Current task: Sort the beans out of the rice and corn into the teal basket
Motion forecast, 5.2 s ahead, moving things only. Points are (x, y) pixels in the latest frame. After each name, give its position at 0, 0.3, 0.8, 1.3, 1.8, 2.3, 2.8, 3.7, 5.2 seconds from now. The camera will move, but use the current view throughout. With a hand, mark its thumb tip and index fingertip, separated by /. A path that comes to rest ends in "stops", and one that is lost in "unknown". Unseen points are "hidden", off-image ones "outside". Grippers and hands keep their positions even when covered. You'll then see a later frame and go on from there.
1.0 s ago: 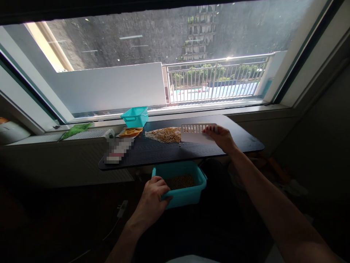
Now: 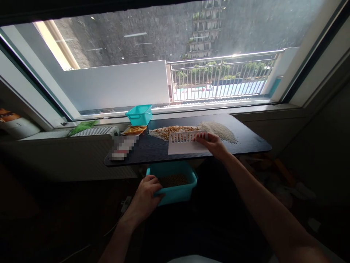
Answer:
teal basket with beans: (172, 183) (179, 182) (182, 180) (183, 180) (185, 180) (184, 181) (187, 179) (185, 178) (182, 178)
white slotted plastic scraper: (186, 142) (196, 140) (197, 142) (209, 132) (207, 136) (215, 142) (217, 145) (207, 133) (198, 136)
left hand: (162, 192)/(163, 195) (163, 194)/(168, 193) (168, 192)/(170, 189) (171, 194)/(172, 195) (176, 192)/(176, 192) (176, 192)/(175, 196) (182, 187)/(178, 191) (178, 186)/(174, 191) (174, 187)/(173, 192)
right hand: (196, 138)/(197, 139) (204, 137)/(205, 138) (204, 143)/(208, 146) (216, 134)/(217, 134) (213, 137)/(216, 136) (224, 142)/(226, 143) (227, 147)/(229, 147) (213, 133)/(216, 135) (205, 136)/(209, 138)

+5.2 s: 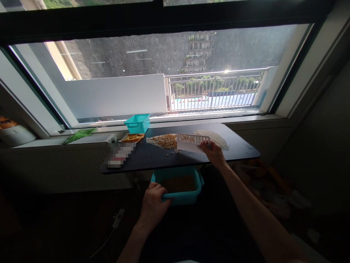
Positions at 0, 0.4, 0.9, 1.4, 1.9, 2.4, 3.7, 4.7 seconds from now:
teal basket with beans: (177, 185) (176, 185) (166, 186) (148, 189) (144, 190) (174, 187) stops
white slotted plastic scraper: (192, 143) (195, 144) (175, 154) (142, 149) (158, 149) (200, 142) (190, 154) (186, 144)
left hand: (169, 194)/(168, 199) (169, 194)/(167, 199) (159, 197)/(157, 201) (142, 199)/(139, 204) (136, 196)/(133, 201) (166, 197)/(164, 202) (170, 195)/(168, 200) (166, 195)/(165, 201)
right hand: (199, 143)/(202, 145) (201, 145)/(204, 147) (184, 153)/(188, 155) (149, 147)/(156, 149) (166, 146)/(170, 147) (206, 142)/(210, 144) (199, 154)/(202, 156) (193, 144)/(197, 147)

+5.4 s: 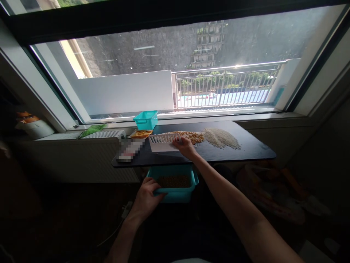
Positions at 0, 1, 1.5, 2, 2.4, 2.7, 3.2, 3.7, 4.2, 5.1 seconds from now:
teal basket with beans: (173, 183) (184, 183) (186, 183) (185, 183) (184, 183) (184, 183) (184, 183) (185, 184) (182, 184) (152, 183)
white slotted plastic scraper: (165, 143) (204, 137) (196, 142) (191, 137) (189, 139) (188, 141) (185, 146) (209, 148) (202, 156) (171, 152)
left hand: (164, 190)/(161, 195) (175, 192)/(174, 198) (177, 192)/(175, 198) (176, 192)/(175, 199) (176, 192)/(175, 197) (176, 192)/(175, 197) (175, 191)/(174, 197) (176, 191)/(174, 197) (173, 192)/(171, 197) (144, 189)/(141, 193)
right hand: (171, 141)/(176, 144) (209, 136)/(212, 139) (203, 141)/(206, 143) (197, 137)/(202, 139) (196, 139)/(202, 141) (196, 142)/(201, 144) (194, 145)/(199, 148) (218, 148)/(222, 149) (211, 158)/(214, 160) (179, 151)/(184, 154)

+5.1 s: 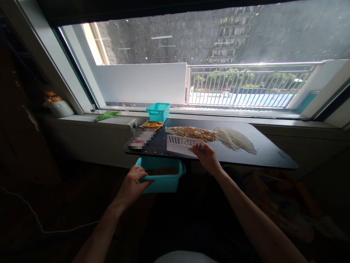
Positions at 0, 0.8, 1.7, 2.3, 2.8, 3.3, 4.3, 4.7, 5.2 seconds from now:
teal basket with beans: (160, 174) (148, 172) (143, 171) (148, 172) (154, 175) (177, 181) (186, 184) stops
white slotted plastic scraper: (184, 146) (162, 144) (147, 144) (173, 133) (171, 148) (201, 140) (209, 147) (214, 154) (216, 144)
left hand: (153, 178)/(150, 181) (142, 177)/(138, 181) (137, 176)/(132, 182) (142, 177)/(138, 182) (148, 179)/(144, 183) (167, 185)/(164, 189) (177, 187)/(174, 191) (179, 187)/(177, 191) (180, 188)/(177, 191)
right hand: (192, 146)/(196, 150) (170, 144)/(174, 148) (157, 143)/(161, 147) (177, 135)/(181, 137) (182, 146)/(187, 151) (211, 142)/(213, 144) (220, 149)/(222, 152) (224, 156)/(229, 161) (224, 145)/(228, 150)

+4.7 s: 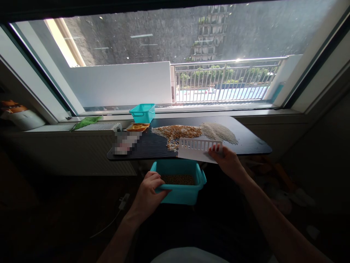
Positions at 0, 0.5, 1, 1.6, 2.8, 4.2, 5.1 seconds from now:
white slotted plastic scraper: (199, 149) (200, 139) (198, 141) (200, 143) (197, 145) (197, 142) (201, 144)
right hand: (207, 150)/(212, 153) (207, 140)/(211, 143) (206, 141)/(211, 145) (208, 143)/(212, 145) (205, 144)/(210, 147) (204, 141)/(209, 143) (209, 145)/(212, 146)

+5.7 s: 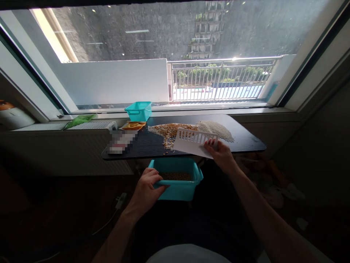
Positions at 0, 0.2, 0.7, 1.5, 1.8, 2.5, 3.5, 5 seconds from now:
teal basket with beans: (175, 179) (171, 178) (164, 178) (171, 178) (173, 178) (173, 179) (173, 179) (162, 177)
white slotted plastic scraper: (195, 142) (183, 142) (189, 142) (195, 140) (190, 138) (190, 139) (189, 142) (179, 141)
left hand: (166, 182)/(164, 186) (162, 181)/(160, 186) (156, 182)/(154, 186) (163, 182)/(161, 187) (164, 182)/(162, 187) (164, 182)/(163, 186) (164, 182)/(163, 185) (155, 181)/(152, 185)
right hand: (203, 143)/(206, 145) (191, 142)/(196, 145) (196, 144)/(199, 147) (201, 141)/(204, 143) (197, 138)/(201, 141) (197, 140)/(201, 143) (197, 143)/(200, 146) (186, 140)/(191, 143)

